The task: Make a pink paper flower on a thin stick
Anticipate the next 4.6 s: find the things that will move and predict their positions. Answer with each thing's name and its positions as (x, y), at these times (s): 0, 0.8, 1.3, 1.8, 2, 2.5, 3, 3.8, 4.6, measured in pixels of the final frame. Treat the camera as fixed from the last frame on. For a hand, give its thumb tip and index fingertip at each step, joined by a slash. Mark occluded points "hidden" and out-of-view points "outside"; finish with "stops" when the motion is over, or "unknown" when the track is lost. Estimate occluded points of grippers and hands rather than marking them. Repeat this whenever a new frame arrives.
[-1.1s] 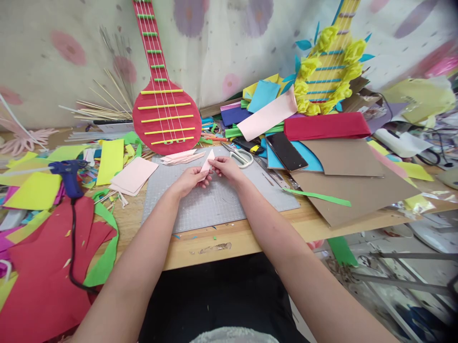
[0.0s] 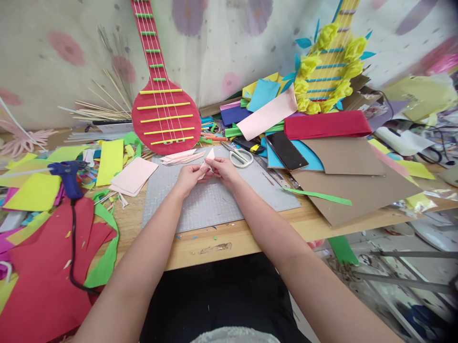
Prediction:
folded pink paper petal: (186, 159) (186, 159) (186, 159) (186, 159) (186, 159) (186, 159) (195, 156) (191, 158) (194, 148)
left hand: (211, 167)/(211, 171) (208, 168)/(209, 171) (202, 166)/(203, 169) (202, 165)/(195, 164) (198, 165)/(192, 164) (189, 160)/(187, 156) (187, 158)/(187, 158) (182, 159)/(183, 157) (182, 150)/(184, 149)
right hand: (204, 158)/(208, 165) (217, 148)/(215, 156) (222, 147)/(230, 157) (221, 147)/(226, 157) (227, 145)/(226, 152) (226, 148)/(223, 153) (225, 149)/(221, 154) (217, 153)/(216, 158) (216, 152)/(216, 158)

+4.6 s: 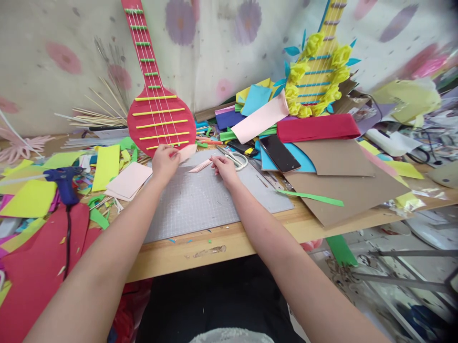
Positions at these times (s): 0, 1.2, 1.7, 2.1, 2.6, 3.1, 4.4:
folded pink paper petal: (185, 153) (186, 172) (187, 173) (184, 176) (182, 177) (183, 180) (184, 183)
left hand: (178, 154)/(179, 153) (198, 174)/(200, 171) (188, 169)/(196, 170) (191, 170)/(195, 170) (191, 171)/(196, 170) (196, 172)/(199, 173) (201, 176)/(202, 176)
right hand: (211, 156)/(211, 162) (202, 165)/(205, 164) (199, 168)/(203, 165) (193, 175)/(198, 169) (196, 167)/(198, 168) (197, 169)/(199, 171) (197, 165)/(202, 171)

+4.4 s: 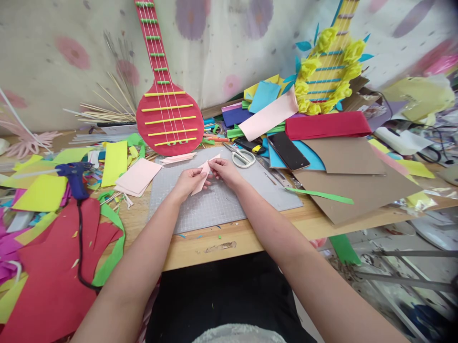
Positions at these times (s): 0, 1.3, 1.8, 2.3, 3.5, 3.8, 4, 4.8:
folded pink paper petal: (201, 177) (203, 174) (203, 177) (203, 178) (205, 171) stops
right hand: (206, 162)/(210, 168) (205, 163)/(209, 167) (207, 159)/(211, 167) (204, 163)/(210, 169) (209, 160)/(215, 166) (211, 156)/(219, 163) (212, 155)/(220, 163) (208, 158)/(207, 165)

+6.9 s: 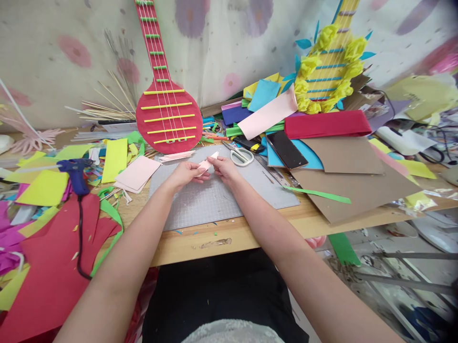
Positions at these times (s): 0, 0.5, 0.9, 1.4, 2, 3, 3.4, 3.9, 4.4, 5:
folded pink paper petal: (205, 164) (212, 158) (209, 152) (211, 157) (209, 160) hidden hidden (211, 160) stops
left hand: (209, 170)/(208, 172) (204, 163)/(204, 166) (199, 155)/(197, 157) (204, 163)/(203, 162) (202, 165)/(198, 164) (211, 174)/(211, 161) (209, 174)/(210, 158) (210, 176)/(207, 154) (192, 161)/(179, 142) (176, 153)/(172, 148)
right hand: (206, 155)/(209, 161) (219, 148)/(220, 153) (224, 144)/(224, 152) (222, 149)/(222, 152) (211, 166)/(208, 157) (212, 163)/(210, 155) (213, 165)/(211, 154) (217, 159)/(216, 148) (221, 156)/(219, 147) (219, 155)/(218, 151)

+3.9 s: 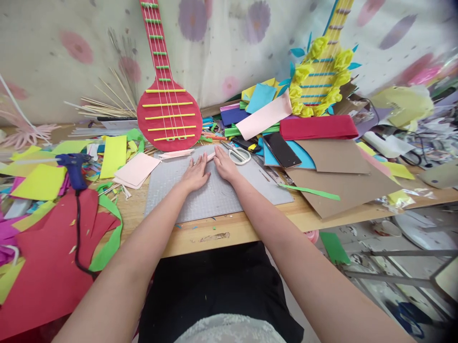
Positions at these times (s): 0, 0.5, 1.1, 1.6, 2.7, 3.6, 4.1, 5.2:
folded pink paper petal: (176, 154) (176, 154) (176, 154) (175, 156) (204, 165) stops
left hand: (209, 174)/(207, 153) (191, 158)/(180, 140) (175, 151)/(172, 146) (171, 156)/(163, 155) (202, 162)/(200, 164) (199, 165)/(196, 165) (199, 164)/(198, 165) (202, 165)/(202, 166)
right hand: (216, 158)/(215, 147) (220, 155)/(218, 146) (218, 153)/(217, 150) (217, 153)/(216, 151) (206, 164)/(210, 158) (204, 165)/(207, 161) (202, 166)/(205, 162) (204, 165)/(206, 167)

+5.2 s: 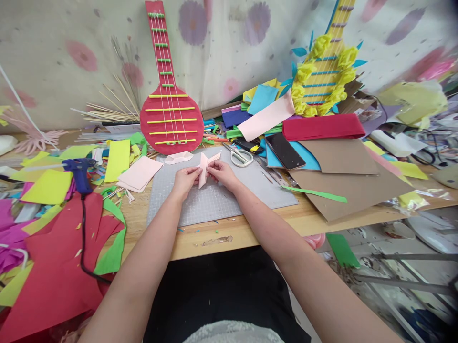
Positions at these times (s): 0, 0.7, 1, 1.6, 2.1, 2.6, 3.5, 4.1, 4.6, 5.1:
folded pink paper petal: (203, 170) (208, 166) (208, 165) (208, 165) (206, 170) (210, 170) (210, 169) (213, 162) (222, 154) (226, 153)
left hand: (204, 168)/(204, 169) (212, 170)/(210, 172) (211, 173)/(207, 177) (215, 175)/(210, 177) (215, 173)/(211, 178) (220, 175)/(215, 180) (218, 173)/(218, 177) (214, 169)/(211, 178) (206, 160)/(202, 158) (217, 164)/(212, 161)
right hand: (206, 168)/(208, 170) (209, 162)/(214, 166) (209, 162)/(216, 166) (207, 165)/(214, 168) (211, 162)/(216, 166) (210, 165)/(210, 166) (217, 154)/(215, 161) (214, 159)/(219, 162) (227, 150)/(232, 155) (230, 150)/(235, 154)

